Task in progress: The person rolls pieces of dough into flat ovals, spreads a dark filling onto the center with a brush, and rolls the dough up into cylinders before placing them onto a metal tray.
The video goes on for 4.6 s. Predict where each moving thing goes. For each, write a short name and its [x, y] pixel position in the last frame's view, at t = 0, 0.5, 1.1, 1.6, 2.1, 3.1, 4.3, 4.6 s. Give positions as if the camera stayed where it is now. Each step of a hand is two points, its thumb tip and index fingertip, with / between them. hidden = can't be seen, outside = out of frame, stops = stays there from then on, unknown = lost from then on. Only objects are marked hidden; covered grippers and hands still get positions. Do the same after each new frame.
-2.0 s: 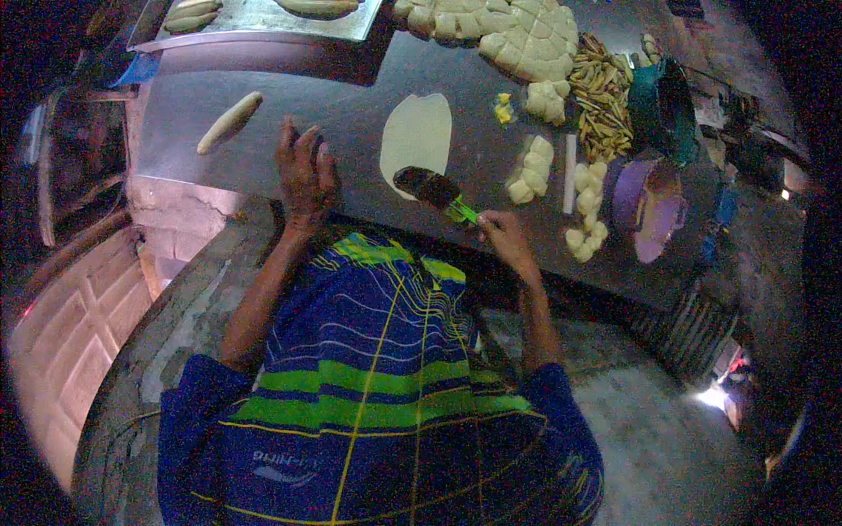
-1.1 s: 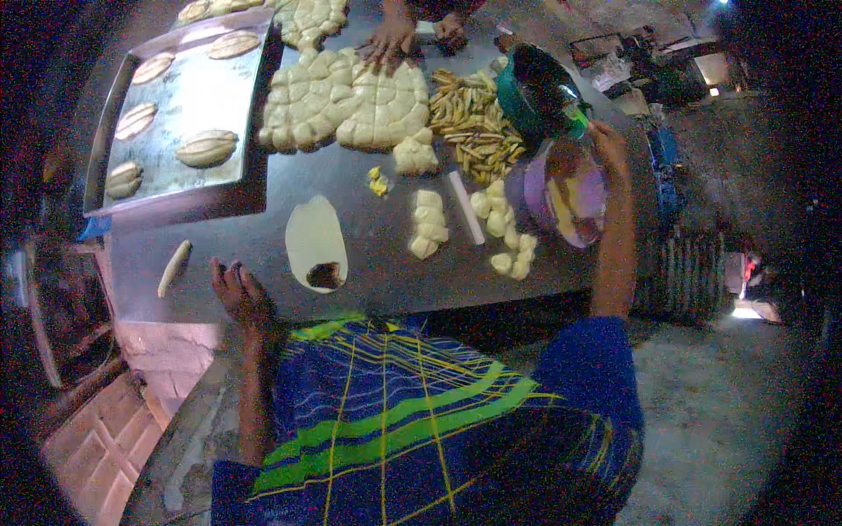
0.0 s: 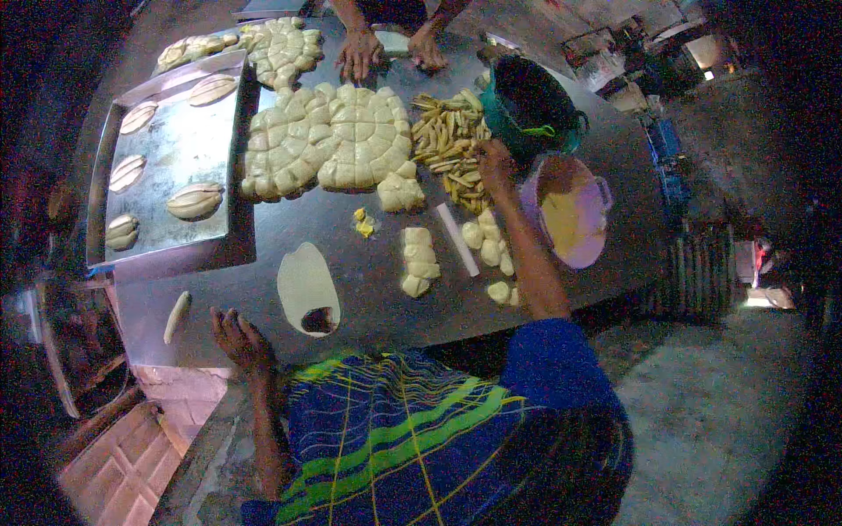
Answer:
pale dough piece: [308, 289] [308, 289] [308, 289] [308, 289] [308, 289] [317, 256] [319, 254] [316, 243]
yellow banana strip: hidden hidden [423, 222] [340, 285] [346, 281] hidden hidden hidden
left hand: [241, 319]/[233, 311] [242, 317]/[234, 309] [250, 304]/[242, 293] [271, 285]/[260, 274] [324, 320]/[330, 303] [313, 300]/[307, 286] [356, 329]/[317, 290] [349, 293]/[310, 258]
right hand: [487, 154]/[485, 147] [495, 172]/[497, 164] [436, 225]/[437, 219] [360, 289]/[354, 280] [379, 300]/[367, 294] [361, 287]/[349, 273] [342, 320]/[356, 277] [329, 291]/[343, 247]

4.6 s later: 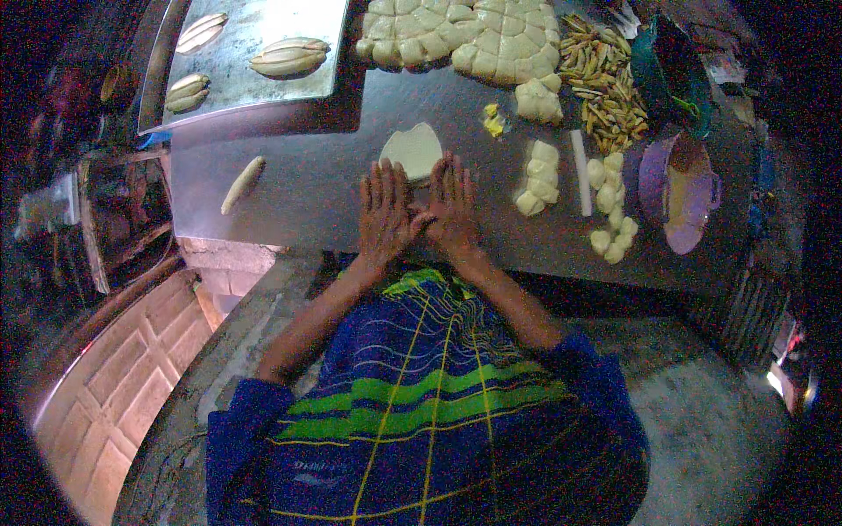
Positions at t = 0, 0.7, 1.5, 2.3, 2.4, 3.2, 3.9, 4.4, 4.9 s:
pale dough piece: [412, 154] [405, 133] [390, 144] [225, 200] [227, 199] [239, 186] stops
pale dough piece: [600, 241] [600, 241] [600, 241] [600, 241] [600, 241] [600, 241] [561, 214] [392, 198] [314, 199]
left hand: [433, 212]/[396, 165] [401, 142]/[377, 106] [389, 141]/[388, 128] [247, 201]/[238, 192] [252, 203]/[242, 193] [207, 231]/[188, 225] [405, 210]/[405, 196] [381, 184]/[379, 173] [322, 185]/[323, 175]
right hand: [411, 206]/[438, 162] [419, 102]/[441, 66] [438, 123]/[434, 113] [278, 157]/[266, 159] [280, 158]/[268, 160] [408, 178]/[411, 165] [543, 207]/[556, 198] [428, 186]/[422, 159] [459, 161]/[463, 129]

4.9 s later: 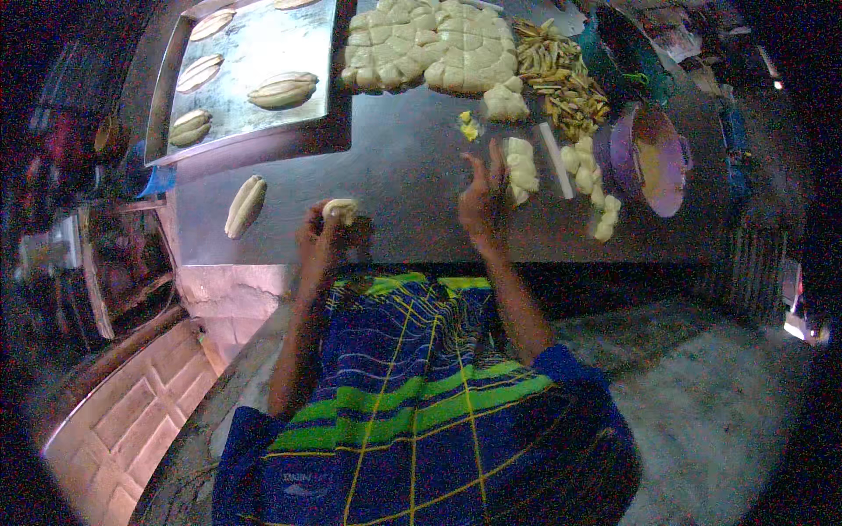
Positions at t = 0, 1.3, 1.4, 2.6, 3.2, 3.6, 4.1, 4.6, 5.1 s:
pale dough piece: [339, 210] [323, 235] [330, 234] [395, 198] [416, 200] [410, 200] [409, 199] [401, 198] [397, 203]
left hand: [336, 211]/[335, 203] [321, 232]/[323, 224] [323, 233]/[325, 226] [385, 200]/[382, 185] [409, 217]/[406, 184] [410, 231]/[395, 189] [408, 233]/[391, 188] [407, 249]/[398, 203] [430, 258]/[428, 212]
right hand: [470, 179]/[470, 146] [375, 203]/[392, 163] [365, 203]/[379, 162] [414, 209]/[412, 187] [428, 214]/[426, 186] [417, 221]/[426, 190] [406, 225]/[421, 188] [407, 232]/[425, 190] [505, 196]/[519, 171]

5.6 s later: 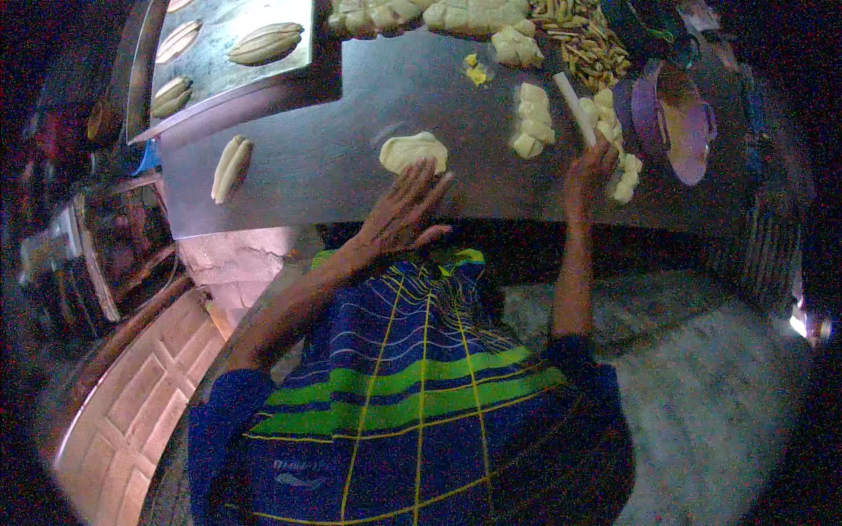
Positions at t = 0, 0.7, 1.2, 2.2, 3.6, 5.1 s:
pale dough piece: [413, 153] [431, 155] stops
white rolling pin: [576, 110] [411, 171] [415, 178] [416, 69] [440, 113] [423, 89]
left hand: [444, 224]/[440, 170] [397, 159]/[373, 127] [399, 169]/[370, 136] [402, 35]/[379, 6] [432, 76]/[400, 34] [427, 72]/[401, 34]
right hand: [581, 146]/[588, 128] [453, 182]/[434, 166] [444, 182]/[450, 153] [435, 65]/[442, 43] [450, 135]/[446, 116] [437, 90]/[458, 55]

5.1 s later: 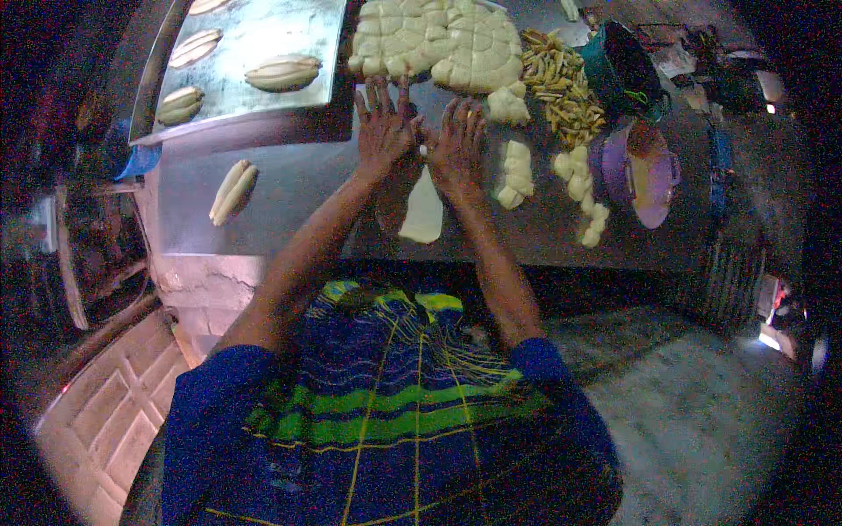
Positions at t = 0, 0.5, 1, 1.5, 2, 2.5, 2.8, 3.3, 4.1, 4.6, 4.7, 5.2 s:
green spatula: [635, 96] [635, 96] [633, 91] [630, 87] [628, 84] [606, 96] [604, 118] [493, 178] [463, 182] [495, 194] [480, 193] [497, 219]
white rolling pin: [422, 134] [403, 115] [446, 77] stops
left hand: [421, 118]/[403, 81] [392, 96]/[385, 71] [300, 201]/[287, 188] [295, 203]/[283, 194] [293, 203]/[278, 196] [293, 202]/[278, 195] [294, 199]/[282, 193] [313, 189]/[299, 173] [360, 149]/[346, 131] [360, 154]/[348, 137] stops
right hand: [429, 135]/[451, 105] [415, 126]/[411, 110] [613, 87]/[616, 73] [608, 78]/[609, 76] [640, 83]/[639, 89] [610, 113]/[610, 116] [599, 130]/[602, 130] [505, 218]/[506, 210] [502, 225]/[485, 205] [512, 222]/[512, 215] [498, 223]/[498, 221] [523, 240]/[524, 241]

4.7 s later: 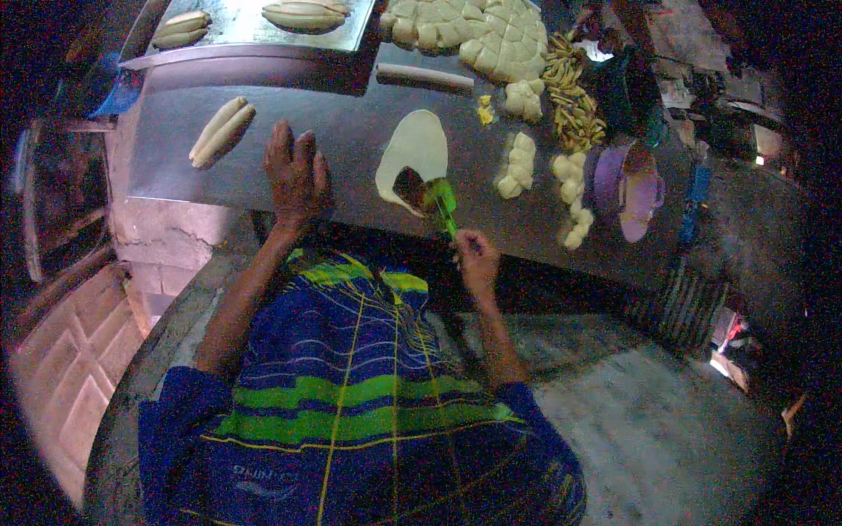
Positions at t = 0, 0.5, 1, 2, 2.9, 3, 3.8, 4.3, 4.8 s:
green spatula: [442, 205] [456, 236] [677, 155] [662, 108] stops
pale dough piece: [412, 159] [412, 159] [412, 159] [412, 159] [412, 159] [412, 159] [412, 159] [453, 151] [444, 147]
yellow banana strip: hidden hidden hidden hidden [579, 75] [571, 101] [434, 181] [448, 181] [435, 182]
left hand: [318, 155]/[308, 134] [315, 158]/[307, 137] [306, 158]/[299, 138] [284, 169]/[274, 154] [291, 169]/[284, 153] [292, 169]/[284, 152] [352, 146]/[348, 125] [399, 210]/[420, 191] [408, 183]/[409, 177]
right hand: [457, 237]/[457, 235] [482, 260]/[482, 260] [686, 196]/[689, 191] [585, 93]/[592, 92] [590, 85]/[594, 85] [576, 105]/[576, 104] [469, 205]/[460, 186] [475, 215]/[468, 200] [462, 200]/[454, 193]

